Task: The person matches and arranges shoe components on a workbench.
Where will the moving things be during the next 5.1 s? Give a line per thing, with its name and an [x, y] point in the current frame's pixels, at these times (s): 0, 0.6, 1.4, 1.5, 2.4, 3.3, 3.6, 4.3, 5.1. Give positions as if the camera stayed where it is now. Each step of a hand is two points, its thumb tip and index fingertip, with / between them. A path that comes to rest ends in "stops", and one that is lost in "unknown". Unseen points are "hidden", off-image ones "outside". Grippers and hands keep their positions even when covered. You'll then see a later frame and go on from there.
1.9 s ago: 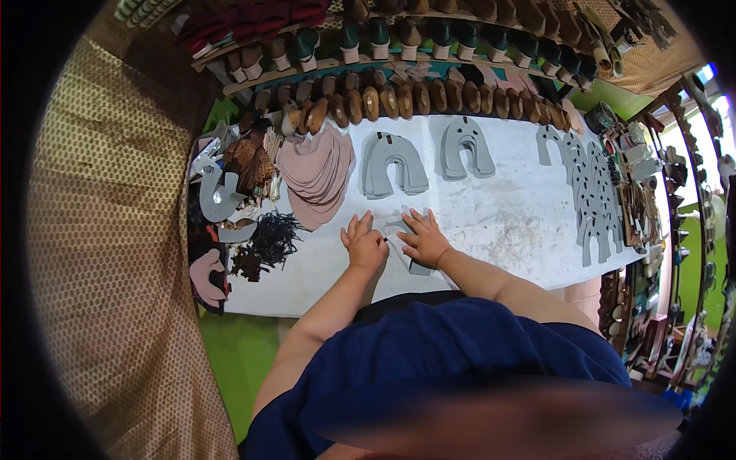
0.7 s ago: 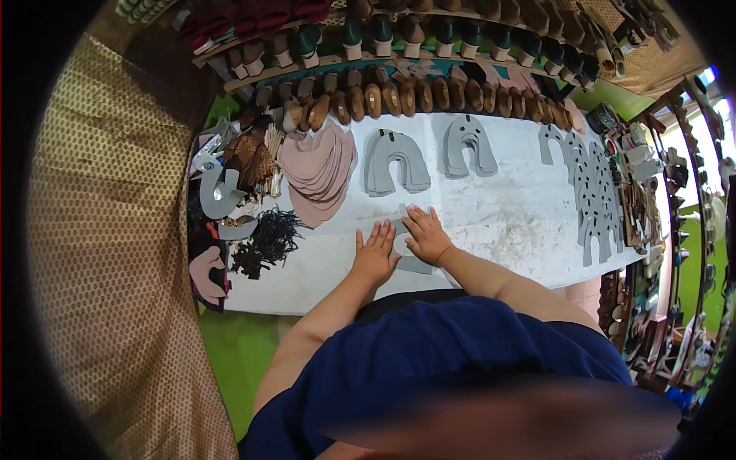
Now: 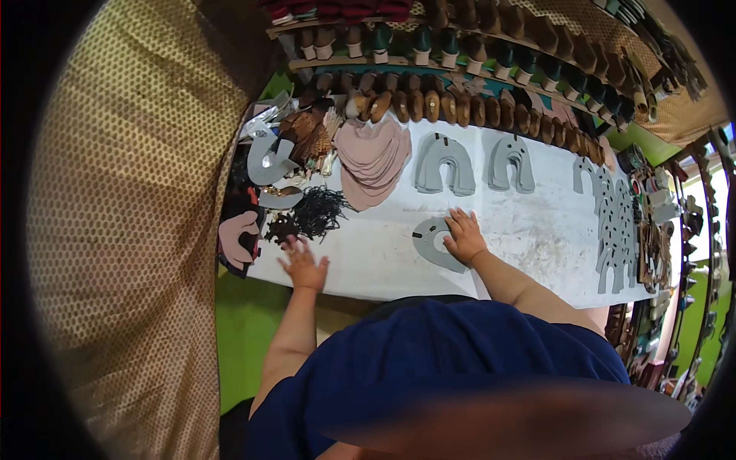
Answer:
small thin black strip: hidden hidden hidden hidden [343, 242] hidden hidden hidden [419, 245]
left hand: [328, 260]/[301, 238] [315, 280]/[279, 247] unknown
right hand: [446, 239]/[448, 218] [452, 236]/[453, 218] [312, 242]/[315, 237] [312, 241]/[314, 238] [349, 248]/[351, 243] [434, 249]/[437, 249] [434, 249]/[436, 250] [429, 269]/[428, 248] [429, 271]/[429, 250]

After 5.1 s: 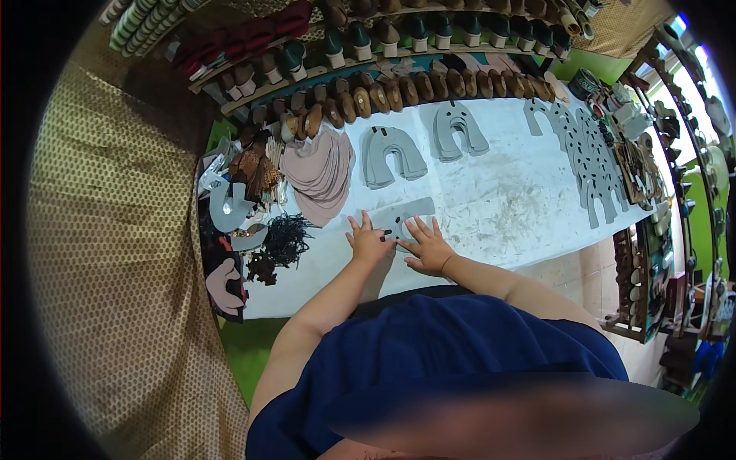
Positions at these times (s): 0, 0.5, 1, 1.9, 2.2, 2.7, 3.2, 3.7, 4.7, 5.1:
small thin black strip: [390, 239] [396, 238] [404, 238] hidden hidden [399, 236] [399, 235] [399, 234] [393, 226] [381, 225]
left hand: [393, 242]/[383, 242] [397, 243]/[393, 238] [399, 255]/[401, 236] [393, 238]/[392, 237] [391, 237]/[392, 238] [387, 231]/[388, 232] [386, 229]/[387, 230] [387, 228]/[387, 227] [383, 231]/[376, 230] [372, 230]/[364, 217]
right hand: [407, 262]/[401, 241] [408, 257]/[402, 239] [412, 255]/[410, 241] [410, 253]/[408, 242] [411, 253]/[407, 240] [415, 249]/[408, 232] [415, 249]/[409, 231] [415, 250]/[409, 231] [414, 243]/[414, 216] [412, 245]/[415, 217]

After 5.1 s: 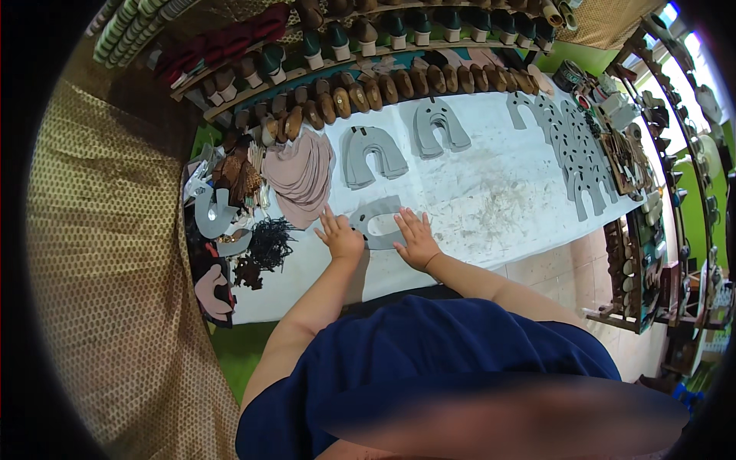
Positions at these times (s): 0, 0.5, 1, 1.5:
left hand: [355, 231]/[347, 219] [369, 243]/[359, 215] [304, 280]/[278, 262] [304, 278]/[281, 261]
right hand: [396, 245]/[397, 216] [395, 245]/[395, 217] [397, 244]/[398, 215] [362, 246]/[367, 211]

